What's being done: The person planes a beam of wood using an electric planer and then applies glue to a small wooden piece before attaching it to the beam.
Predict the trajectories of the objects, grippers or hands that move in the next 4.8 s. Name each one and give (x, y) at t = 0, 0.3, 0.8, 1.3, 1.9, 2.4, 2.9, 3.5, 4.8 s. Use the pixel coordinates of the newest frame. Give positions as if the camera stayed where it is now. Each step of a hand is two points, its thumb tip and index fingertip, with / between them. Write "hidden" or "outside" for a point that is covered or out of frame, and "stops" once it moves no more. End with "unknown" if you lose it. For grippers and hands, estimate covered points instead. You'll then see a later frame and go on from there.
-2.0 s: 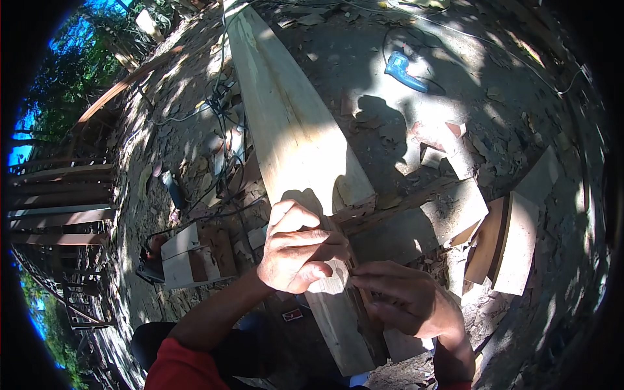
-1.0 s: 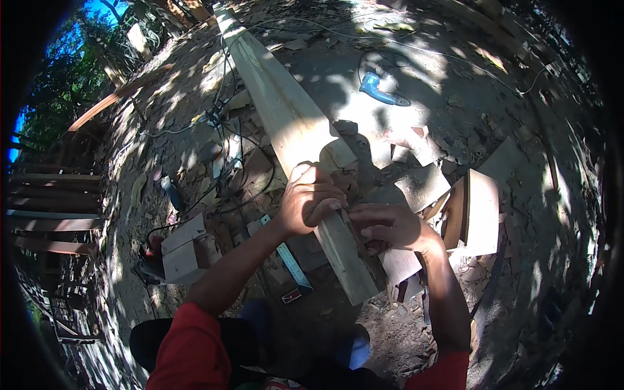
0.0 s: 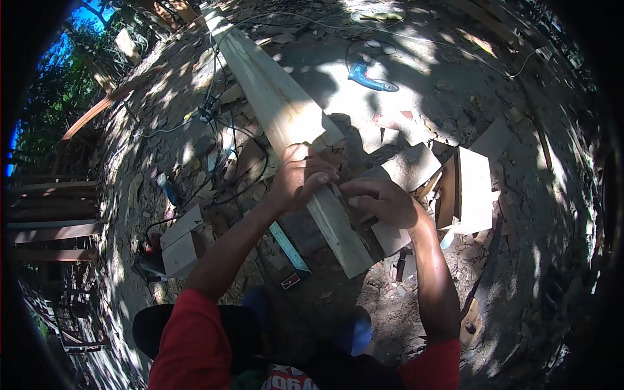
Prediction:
left hand: (326, 174)/(331, 177) (326, 173)/(331, 174) (312, 180)/(326, 169) (329, 202)/(338, 192) (342, 230)/(346, 205) (353, 233)/(348, 205) (350, 286)/(356, 251) (344, 286)/(361, 241) (337, 285)/(356, 224)
right hand: (357, 204)/(342, 193) (355, 199)/(342, 187) (403, 219)/(400, 206) (400, 224)/(397, 210) (395, 224)/(394, 209) (409, 238)/(407, 224) (390, 267)/(398, 254) (366, 280)/(374, 260) (436, 239)/(451, 234)

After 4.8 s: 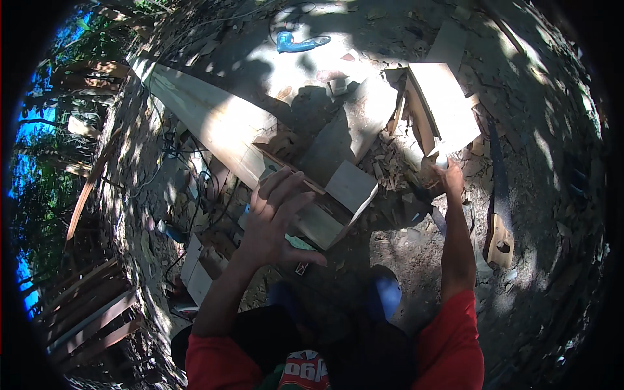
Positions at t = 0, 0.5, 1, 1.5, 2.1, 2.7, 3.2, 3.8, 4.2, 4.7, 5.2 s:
small white glue bottle: (442, 161) (441, 195) (409, 224) (455, 168) (435, 158) (446, 164) stops
left hand: (325, 260)/(310, 194) (346, 258)/(342, 209) (324, 222)/(299, 175) (288, 206)/(279, 191) (177, 221)/(169, 213) (209, 256)/(206, 243) (261, 317)/(261, 284) (191, 271)/(190, 254) (183, 313)/(182, 297) (133, 340)/(141, 337) (143, 350)/(162, 359)
right hand: (432, 166)/(447, 156) (432, 196)/(437, 189) (404, 229)/(405, 215) (451, 171)/(453, 166) (433, 161)/(436, 151) (391, 230)/(389, 236) (362, 282)/(368, 281) (369, 282)/(373, 282) (370, 282)/(375, 280) (378, 287)/(380, 284) (377, 284)/(381, 280)

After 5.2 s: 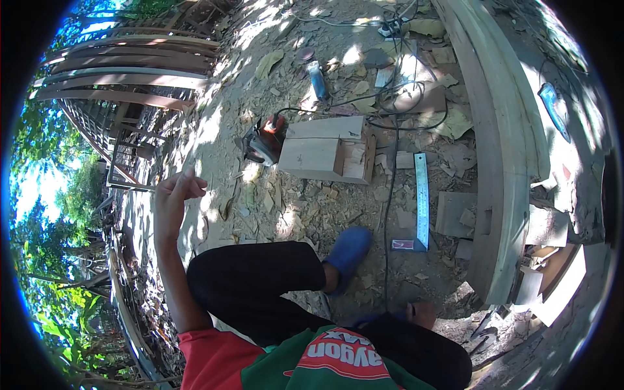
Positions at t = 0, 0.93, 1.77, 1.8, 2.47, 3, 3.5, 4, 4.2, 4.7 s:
small flat wood offcut: (404, 160) (404, 160) (405, 231) (409, 239) (433, 284) (425, 276) (417, 274) (459, 309) (455, 300) hidden
left hand: (187, 168)/(198, 193) (391, 164)/(389, 146) (401, 228)/(403, 223) (403, 242)/(405, 236) (437, 268)/(430, 267) (413, 277)/(411, 267) (416, 271)/(409, 264) (391, 224)/(399, 217) (386, 217)/(388, 211) (395, 216)/(393, 211)
right hand: (408, 307)/(412, 308) (418, 300)/(421, 303) (414, 283)/(418, 274) (414, 279)/(417, 268) (439, 296)/(429, 290) (426, 290)/(419, 279) (427, 279)/(415, 272) (458, 309)/(458, 302) (452, 303)/(451, 298) (446, 298)/(448, 297)

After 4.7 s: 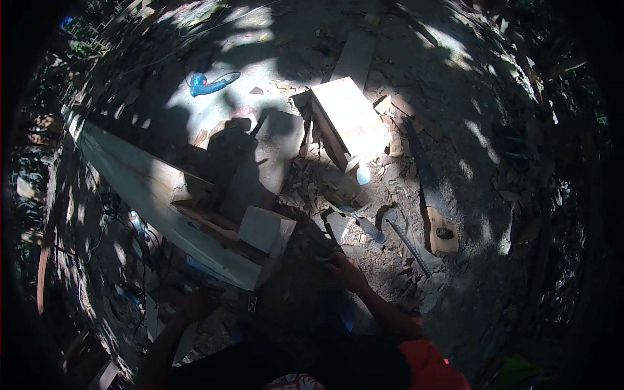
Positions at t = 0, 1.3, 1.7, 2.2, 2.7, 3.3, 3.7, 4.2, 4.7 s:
rough pale wood chunk: hidden (227, 128) (247, 119) (215, 122) (182, 247) (257, 343) (333, 312) (350, 275) (346, 318)
left hand: (222, 303)/(221, 300) (255, 333)/(250, 328) (175, 388)/(166, 389) (217, 379)/(217, 382) (238, 317)/(232, 308) (250, 319)/(245, 312) (213, 320)/(225, 317) (235, 333)/(231, 332) (299, 293)/(301, 302)
right hand: (325, 266)/(328, 260) (293, 128)/(297, 138) (255, 121)/(256, 118) (235, 123)/(229, 110) (286, 156)/(239, 148) (275, 336)/(281, 304) (337, 298)/(348, 288) (353, 267)/(363, 255) (335, 319)/(344, 304)

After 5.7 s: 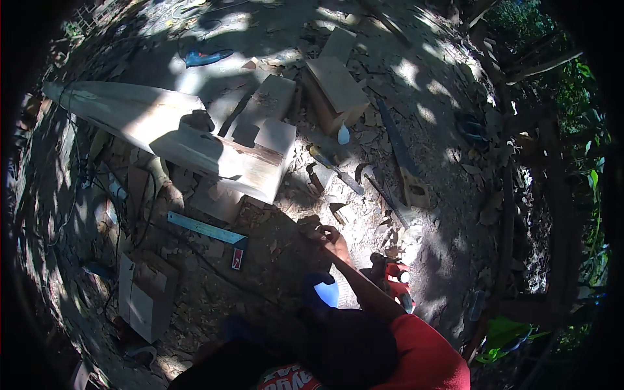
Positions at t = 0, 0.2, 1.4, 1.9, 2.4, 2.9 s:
rough pale wood chunk: (318, 232) (324, 244) hidden hidden hidden hidden
small rectangular wood block: hidden hidden hidden (326, 375) (248, 389) (133, 312)
left hand: (218, 345)/(218, 339) (229, 323)/(229, 319) (272, 358)/(285, 359) (330, 376)/(337, 375) (259, 387)/outside (142, 324)/(122, 308)
right hand: (315, 236)/(319, 229) (318, 245)/(324, 242) (243, 295)/(245, 284) (261, 301)/(259, 295) (249, 285)/(249, 279) (291, 269)/(293, 261)

